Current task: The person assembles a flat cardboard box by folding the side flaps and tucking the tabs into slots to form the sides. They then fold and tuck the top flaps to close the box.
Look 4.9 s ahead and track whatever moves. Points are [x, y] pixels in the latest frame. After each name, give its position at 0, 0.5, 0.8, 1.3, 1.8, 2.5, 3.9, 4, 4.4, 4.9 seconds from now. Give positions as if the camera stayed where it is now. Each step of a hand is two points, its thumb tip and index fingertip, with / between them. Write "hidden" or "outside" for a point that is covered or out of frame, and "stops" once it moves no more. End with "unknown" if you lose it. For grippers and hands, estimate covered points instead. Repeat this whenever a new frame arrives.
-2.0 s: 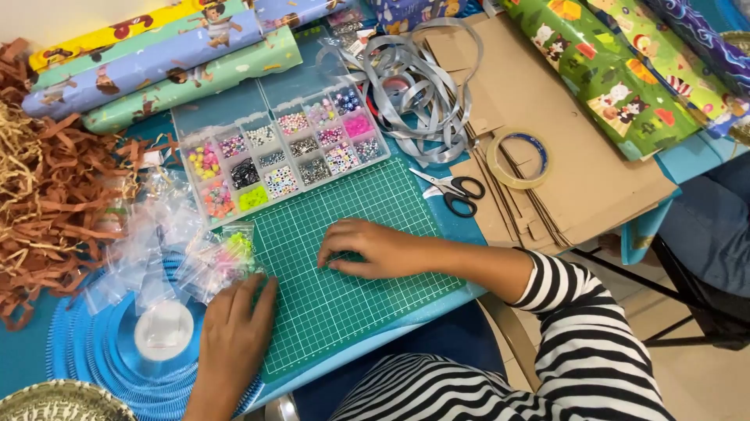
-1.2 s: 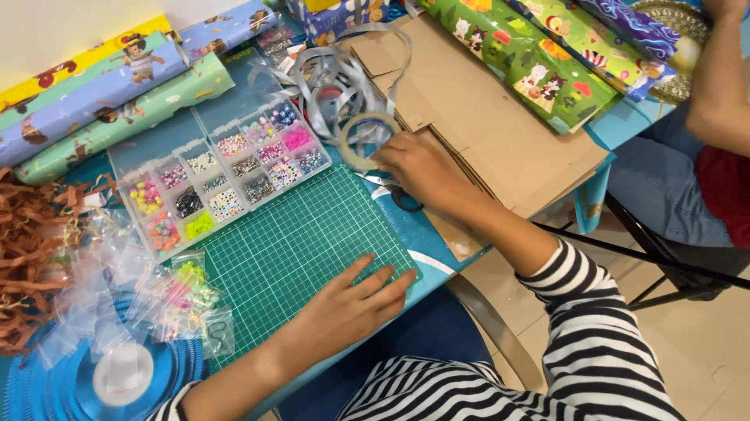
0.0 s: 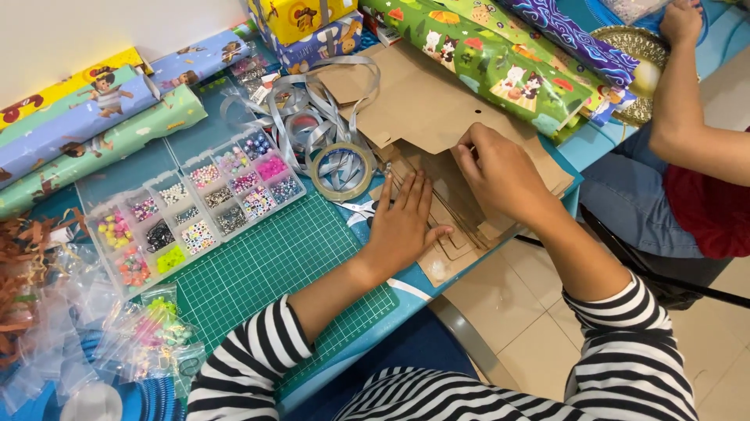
flat cardboard box blank: [439, 111] [438, 153] [440, 160] [506, 146] [491, 166] [454, 159] [229, 234] [227, 236] [227, 241] [233, 237]
tangled silver ribbon: [316, 117] [316, 117] [316, 117] [283, 114] [282, 120] [289, 171] stops
left hand: [455, 229]/[430, 180] [407, 106]/[385, 104] [369, 79]/[381, 66] [286, 67]/[297, 65] [339, 33]/[350, 43] [272, 129]/[292, 115] [264, 350]/[260, 333] [261, 346]/[256, 331] [320, 345]/[301, 316] [332, 356]/[299, 314]
right hand: [459, 152]/[463, 149] [447, 186]/[448, 186] [484, 165]/[481, 174] [609, 136]/[601, 156] [591, 157]/[585, 171] [555, 174]/[547, 181] [314, 308]/[308, 297] [314, 309]/[310, 303] [306, 294]/[305, 279] [334, 337]/[334, 268]

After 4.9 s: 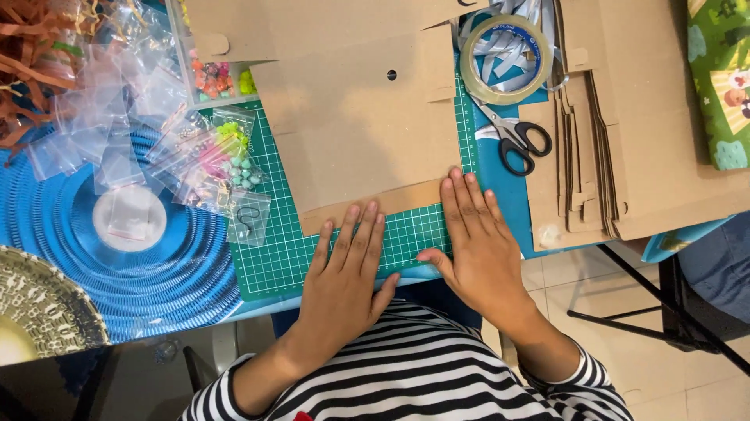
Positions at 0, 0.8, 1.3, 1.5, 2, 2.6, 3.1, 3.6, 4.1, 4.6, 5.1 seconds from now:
flat cardboard box blank: [357, 88] [358, 93] [353, 95] [354, 95] [350, 94] [355, 109] [367, 168] [378, 162] [372, 154] stops
left hand: [401, 273]/[385, 215] [379, 273]/[352, 212] [384, 275]/[351, 211] [390, 267]/[360, 208] [375, 269]/[355, 213] [375, 304]/[362, 248] [346, 346]/[345, 332] [320, 187]/[315, 172] [385, 244]/[375, 187] stops
right hand: [412, 255]/[443, 180] [401, 272]/[422, 186] [384, 267]/[397, 191] [407, 246]/[428, 182] [389, 253]/[404, 191] [418, 294]/[414, 232] [503, 297]/[489, 292] [440, 172]/[442, 153] [403, 225]/[416, 160] [390, 294]/[439, 197] [403, 293]/[451, 201]

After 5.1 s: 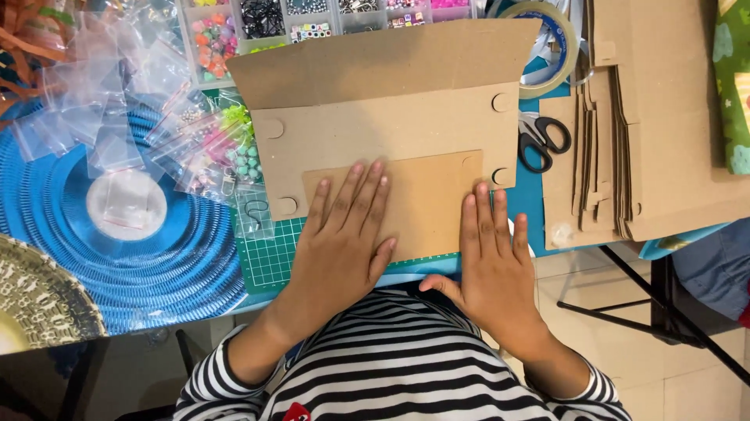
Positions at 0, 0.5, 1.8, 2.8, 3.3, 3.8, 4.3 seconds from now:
flat cardboard box blank: [389, 143] [387, 141] [393, 142] [392, 144] [393, 187] [394, 191] [409, 204]
left hand: [396, 239]/[390, 178] [397, 242]/[387, 179] [400, 230]/[374, 173] [420, 232]/[397, 171] [424, 268]/[404, 194] [383, 255]/[403, 209] [262, 199]/[250, 147]
right hand: [414, 288]/[467, 195] [383, 264]/[413, 152] [399, 273]/[436, 167] [441, 152]/[455, 60] [451, 169]/[433, 161] [443, 232]/[436, 190] [453, 260]/[462, 217]

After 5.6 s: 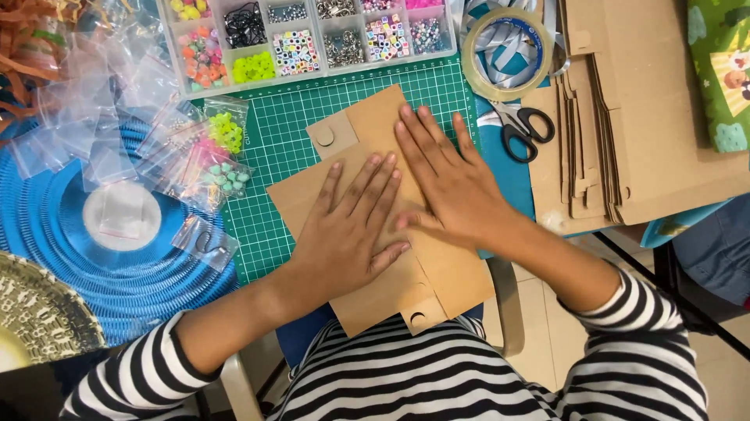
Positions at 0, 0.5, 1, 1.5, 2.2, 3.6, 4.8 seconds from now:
left hand: [412, 241]/[401, 170] [411, 241]/[399, 170] [399, 231]/[397, 170] [383, 237]/[355, 185] [383, 221]/[363, 151] [382, 215]/[376, 153] [381, 218]/[388, 164]
right hand: [387, 223]/[398, 125] [393, 250]/[405, 149] [391, 260]/[400, 161] [444, 198]/[398, 182] [404, 234]/[434, 140] [481, 196]/[508, 174] [400, 230]/[436, 144]

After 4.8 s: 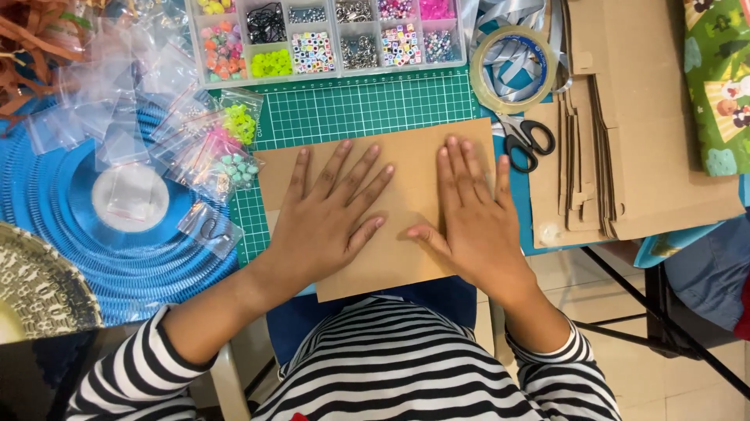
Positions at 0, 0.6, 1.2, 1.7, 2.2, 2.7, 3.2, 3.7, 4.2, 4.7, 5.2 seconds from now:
flat cardboard box blank: [384, 205] [391, 208] [435, 201] [377, 155] [373, 177] [386, 164] [386, 152] [383, 146] [385, 150] stops
left hand: [385, 217]/[395, 165] [377, 194]/[380, 132] [352, 162]/[375, 120] [213, 195]/[178, 144] [229, 223]/[228, 184] [308, 324]/[290, 237] [318, 241]/[320, 223] [368, 284]/[336, 205] [370, 291]/[334, 206] [393, 312]/[361, 220] [378, 309]/[334, 223]
right hand: [403, 229]/[442, 148] [414, 281]/[395, 256] [438, 279]/[431, 247] [551, 159]/[542, 171] [399, 317]/[398, 277] [390, 247]/[383, 240] [380, 210]/[378, 187] [383, 266]/[374, 217] [381, 275]/[368, 227] [402, 263]/[382, 225] [370, 272]/[353, 229]

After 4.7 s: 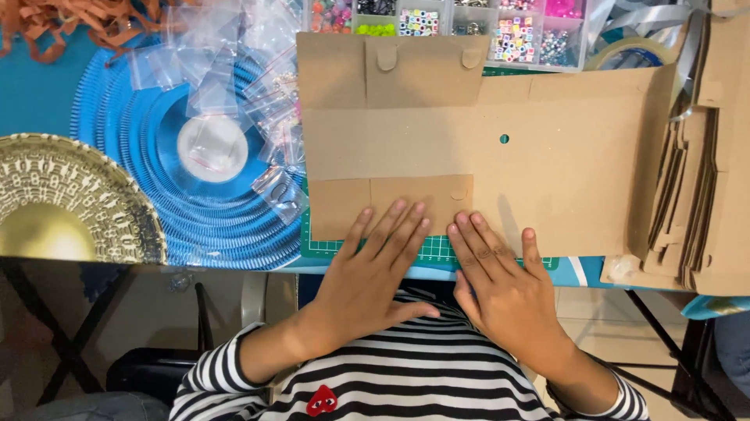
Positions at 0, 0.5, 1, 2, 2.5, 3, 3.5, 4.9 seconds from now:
flat cardboard box blank: [475, 150] [476, 149] [459, 148] [449, 143] [443, 144] [437, 144] [436, 146] [428, 148]
left hand: [443, 316]/[430, 217] [426, 308]/[402, 214] [414, 305]/[390, 210] [466, 289]/[472, 214] [464, 292]/[471, 214] [484, 291]/[456, 222] [508, 299]/[520, 221] [504, 298]/[527, 229]
right hand: [460, 268]/[449, 226] [425, 270]/[418, 224] [438, 279]/[445, 234] [464, 241]/[471, 224] [474, 243]/[470, 223] [545, 250]/[544, 240] [526, 233]/[532, 226] [611, 236]/[649, 213]

